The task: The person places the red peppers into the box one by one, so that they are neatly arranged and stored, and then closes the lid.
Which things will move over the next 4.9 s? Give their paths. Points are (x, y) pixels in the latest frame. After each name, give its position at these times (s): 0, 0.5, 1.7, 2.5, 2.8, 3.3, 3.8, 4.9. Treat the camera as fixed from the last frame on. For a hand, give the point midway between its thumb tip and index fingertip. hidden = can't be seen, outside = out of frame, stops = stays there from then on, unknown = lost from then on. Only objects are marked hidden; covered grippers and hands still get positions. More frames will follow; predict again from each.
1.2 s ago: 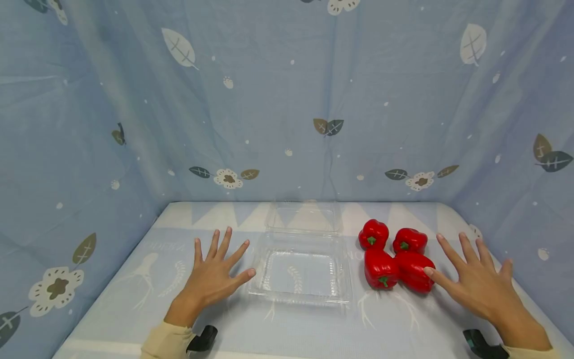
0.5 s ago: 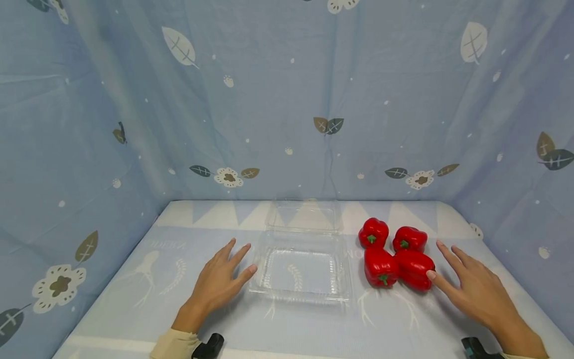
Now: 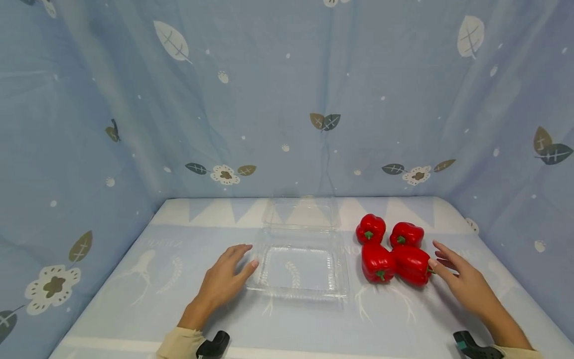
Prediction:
red bell pepper: (411, 265) (411, 264) (415, 262) (419, 246) (413, 239) (395, 234) (382, 231) (343, 235)
left hand: (251, 254) (253, 251) (260, 256) (261, 258) (261, 258) (263, 261) stops
right hand: (429, 252) (421, 258) (427, 256) (433, 241) (424, 231) (402, 222) (386, 218) (343, 221)

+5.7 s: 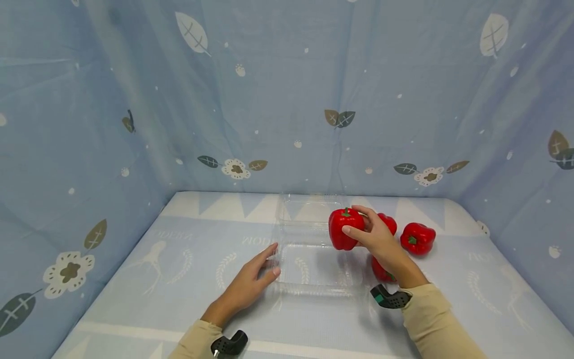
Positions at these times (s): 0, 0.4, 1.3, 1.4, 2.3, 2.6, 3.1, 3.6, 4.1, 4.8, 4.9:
red bell pepper: (346, 229) (337, 233) (323, 239) (321, 239) (311, 245) (307, 246) (304, 247) (301, 247) stops
right hand: (346, 218) (334, 224) (320, 231) (319, 232) (303, 237) (300, 240) stops

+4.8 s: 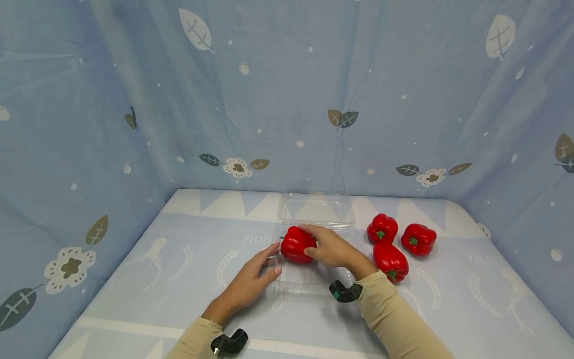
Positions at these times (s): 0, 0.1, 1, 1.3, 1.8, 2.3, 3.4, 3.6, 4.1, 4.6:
right hand: (299, 239) (299, 240) (297, 241) (298, 241) (299, 241) (306, 239) (352, 236) (365, 237) (392, 236) (398, 239)

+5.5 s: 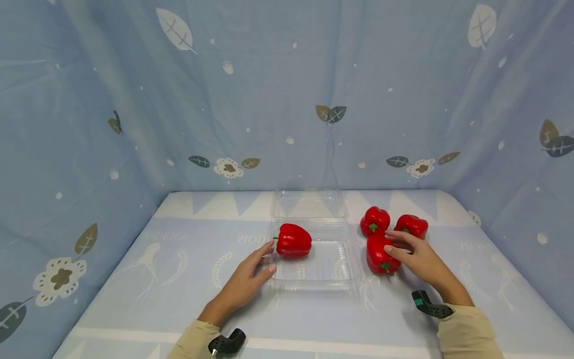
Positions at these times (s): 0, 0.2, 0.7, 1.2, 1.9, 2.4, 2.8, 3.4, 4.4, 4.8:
red bell pepper: (383, 255) (383, 254) (383, 255) (382, 254) (381, 248) (380, 241) (380, 238) (375, 234) (362, 227) (356, 226)
right hand: (384, 241) (382, 242) (381, 243) (382, 241) (385, 236) (387, 230) (389, 225) (384, 228) (368, 220) (360, 220)

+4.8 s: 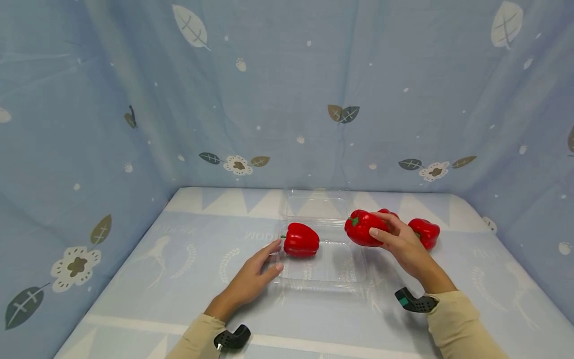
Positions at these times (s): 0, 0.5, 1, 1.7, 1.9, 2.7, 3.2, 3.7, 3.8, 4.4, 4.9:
red bell pepper: (365, 228) (362, 226) (356, 222) (347, 227) (345, 228) (342, 229) (341, 231) (340, 231) (340, 232) (339, 238) (339, 241)
right hand: (369, 222) (364, 221) (358, 217) (348, 224) (346, 225) (341, 227) (340, 229) (338, 230) (337, 231) (337, 237) (335, 241)

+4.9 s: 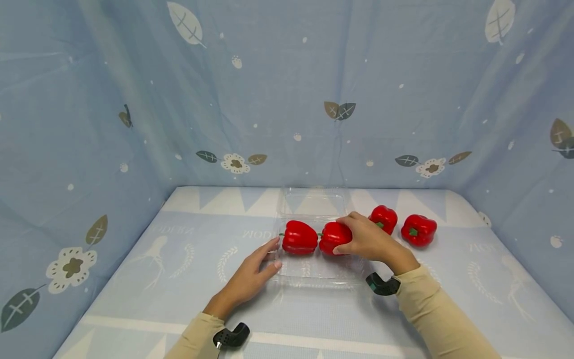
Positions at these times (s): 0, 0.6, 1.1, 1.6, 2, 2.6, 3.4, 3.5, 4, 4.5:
right hand: (333, 238) (332, 240) (332, 239) (333, 237) (344, 226) (386, 219) (431, 215) (431, 216) (426, 224) (416, 228)

